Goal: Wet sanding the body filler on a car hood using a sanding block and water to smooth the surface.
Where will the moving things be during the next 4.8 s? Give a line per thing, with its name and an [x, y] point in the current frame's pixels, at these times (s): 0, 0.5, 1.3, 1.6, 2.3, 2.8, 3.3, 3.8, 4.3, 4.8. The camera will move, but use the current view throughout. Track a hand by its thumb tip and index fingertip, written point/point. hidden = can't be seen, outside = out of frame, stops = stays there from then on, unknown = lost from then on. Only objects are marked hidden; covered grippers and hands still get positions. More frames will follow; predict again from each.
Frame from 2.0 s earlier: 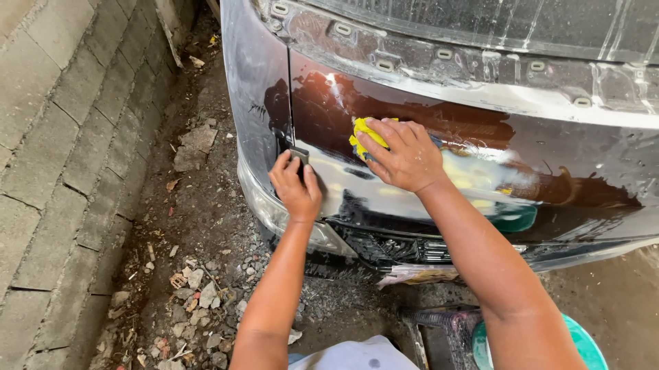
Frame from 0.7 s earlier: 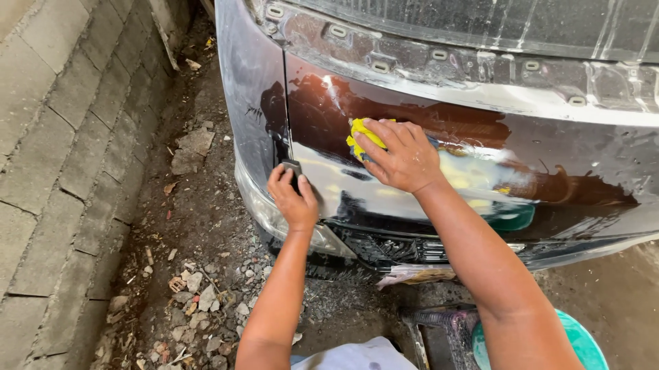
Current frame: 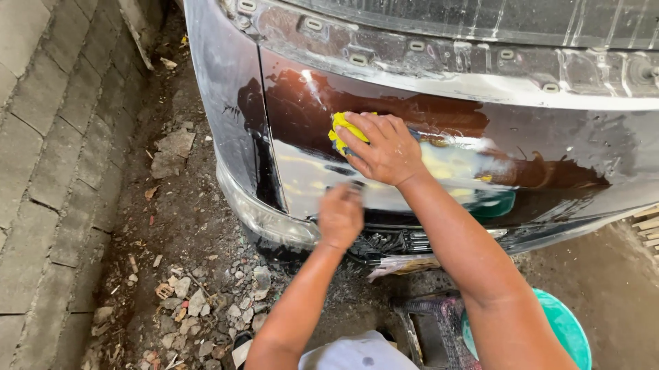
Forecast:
small dark gray sanding block: [354, 188] [325, 183] [282, 162] [359, 183] [292, 164] [280, 160] [278, 156] [278, 156] [288, 168] [293, 177]
left hand: [357, 198]/[355, 196] [333, 192]/[327, 186] [292, 167]/[284, 160] [348, 191]/[346, 183] [311, 174]/[303, 165] [296, 169]/[286, 163] [295, 166]/[284, 159] [290, 163]/[277, 156] [302, 178]/[291, 170] [302, 183]/[289, 176]

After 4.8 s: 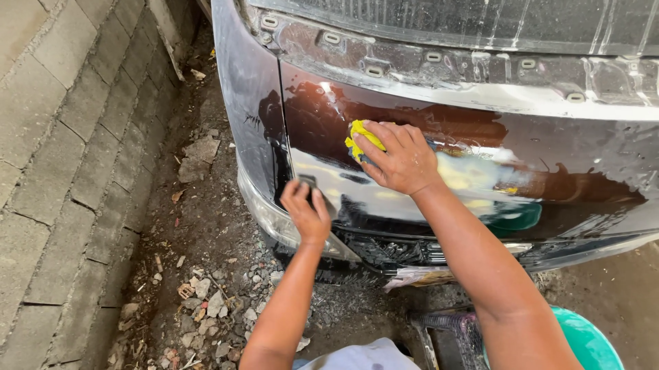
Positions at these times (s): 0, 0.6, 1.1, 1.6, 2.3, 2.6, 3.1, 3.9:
small dark gray sanding block: [307, 184] [302, 176] [301, 169] [305, 168] [318, 182] [376, 194] [374, 190] [308, 182]
yellow and gray cloth: [364, 141] [364, 141] [366, 141] [365, 141] [364, 140] [364, 138] [363, 138] [301, 145]
left hand: [316, 191]/[304, 183] [314, 183]/[299, 177] [313, 178]/[298, 171] [316, 179]/[301, 172] [323, 191]/[315, 181] [364, 202]/[361, 192] [366, 200]/[364, 189] [320, 187]/[306, 178]
right hand: [366, 162]/[356, 135] [365, 161]/[355, 135] [363, 160]/[355, 135] [363, 160]/[356, 135] [364, 159]/[355, 132] [363, 158]/[356, 132] [363, 159]/[355, 134] [301, 152]/[299, 143]

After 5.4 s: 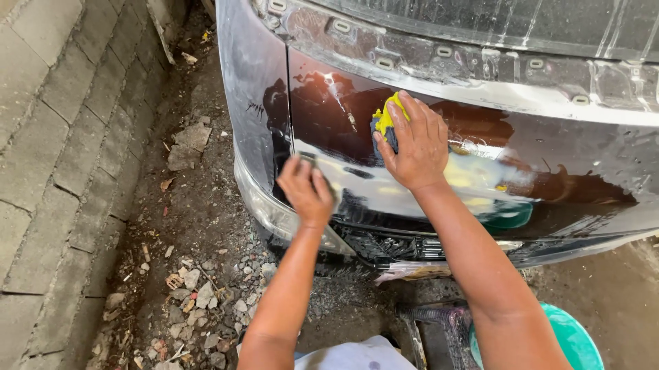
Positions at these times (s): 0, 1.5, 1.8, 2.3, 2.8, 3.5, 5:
small dark gray sanding block: [306, 161] [301, 152] [336, 170] [324, 163] [293, 205] [361, 218] [625, 336]
yellow and gray cloth: [389, 121] [393, 121] [390, 122] [391, 121] [304, 163] [390, 224] [624, 359]
left hand: [322, 173]/[314, 162] [313, 163]/[305, 154] [337, 178]/[335, 168] [327, 175]/[323, 166] [303, 212]/[293, 205] [362, 227]/[359, 218] [613, 329]/[616, 328]
right hand: [380, 133]/[391, 102] [383, 135]/[394, 104] [382, 135]/[393, 105] [383, 135]/[394, 105] [309, 180]/[293, 163] [393, 218]/[395, 208] [633, 347]/[628, 344]

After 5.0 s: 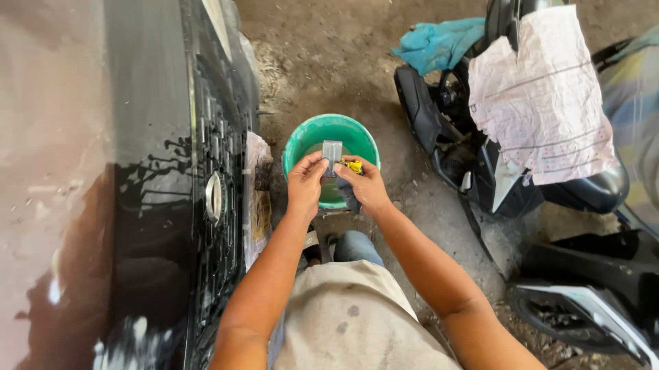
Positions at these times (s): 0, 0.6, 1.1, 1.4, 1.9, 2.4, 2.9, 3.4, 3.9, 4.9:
small dark gray sanding block: [332, 157] [342, 151] [354, 147] [348, 151] [337, 156] [341, 168] [339, 160] [336, 149] [326, 153] [322, 168]
yellow and gray cloth: [350, 179] [348, 175] [320, 155] [314, 147] [306, 135] [315, 152] [323, 156] [317, 148] [313, 143] [339, 167]
left hand: [325, 163]/[326, 155] [345, 171]/[347, 164] [323, 167]/[317, 160] [314, 156]/[311, 147] [312, 147]/[310, 149] [318, 154]/[316, 161] [327, 154]/[319, 158] [322, 155]/[317, 161] [323, 157]/[324, 158] [323, 168]/[321, 172]
right hand: [340, 167]/[339, 161] [344, 152]/[346, 152] [352, 148]/[354, 148] [348, 152]/[348, 153] [338, 159]/[340, 153] [346, 170]/[349, 167] [336, 162]/[338, 160] [338, 154]/[342, 152] [332, 154]/[333, 153] [347, 173]/[346, 169]

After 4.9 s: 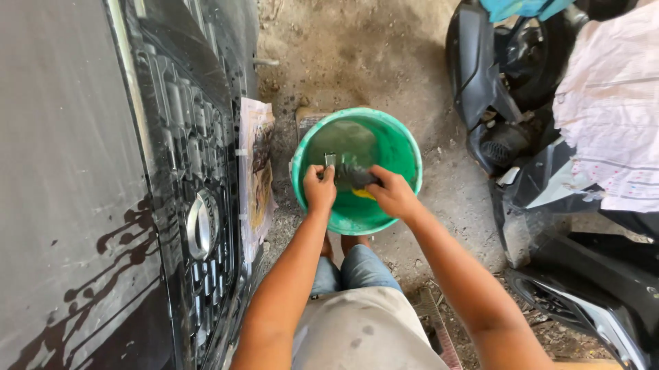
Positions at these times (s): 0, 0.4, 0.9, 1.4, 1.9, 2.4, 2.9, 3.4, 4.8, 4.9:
small dark gray sanding block: [331, 164] [343, 178] [309, 201] [272, 224] outside outside outside outside outside outside
yellow and gray cloth: [359, 181] [363, 176] [362, 196] [312, 211] outside outside outside outside outside outside
left hand: [332, 165]/[329, 169] [343, 182]/[341, 185] [355, 193]/[350, 194] [287, 218]/[278, 215] outside outside outside outside outside outside
right hand: [367, 186]/[365, 178] [364, 154]/[362, 155] [366, 180]/[362, 171] [311, 218]/[304, 192] outside outside outside outside outside outside

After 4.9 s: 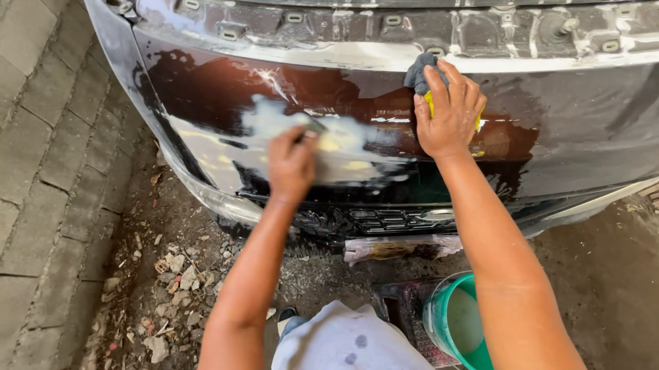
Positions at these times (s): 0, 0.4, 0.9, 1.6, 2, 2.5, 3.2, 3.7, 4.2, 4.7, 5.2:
small dark gray sanding block: [312, 128] [323, 140] [324, 143] [283, 124] [288, 135] [284, 132] [260, 111] [296, 121] [252, 108] [226, 130] [240, 132]
yellow and gray cloth: [431, 84] [432, 84] [378, 90] [325, 128] [333, 119] [331, 119] [329, 116] stops
left hand: [312, 145]/[313, 134] [321, 152]/[317, 138] [313, 154]/[312, 148] [278, 137]/[274, 126] [285, 143]/[280, 133] [283, 142]/[279, 134] [274, 128]/[267, 118] [290, 132]/[286, 125] [264, 123]/[260, 113] [248, 142]/[239, 134] [252, 143]/[248, 137]
right hand: [415, 96]/[425, 69] [416, 93]/[428, 68] [365, 104]/[373, 76] [310, 142]/[309, 123] [322, 132]/[322, 109] [322, 139]/[316, 115] [320, 133]/[316, 109] stops

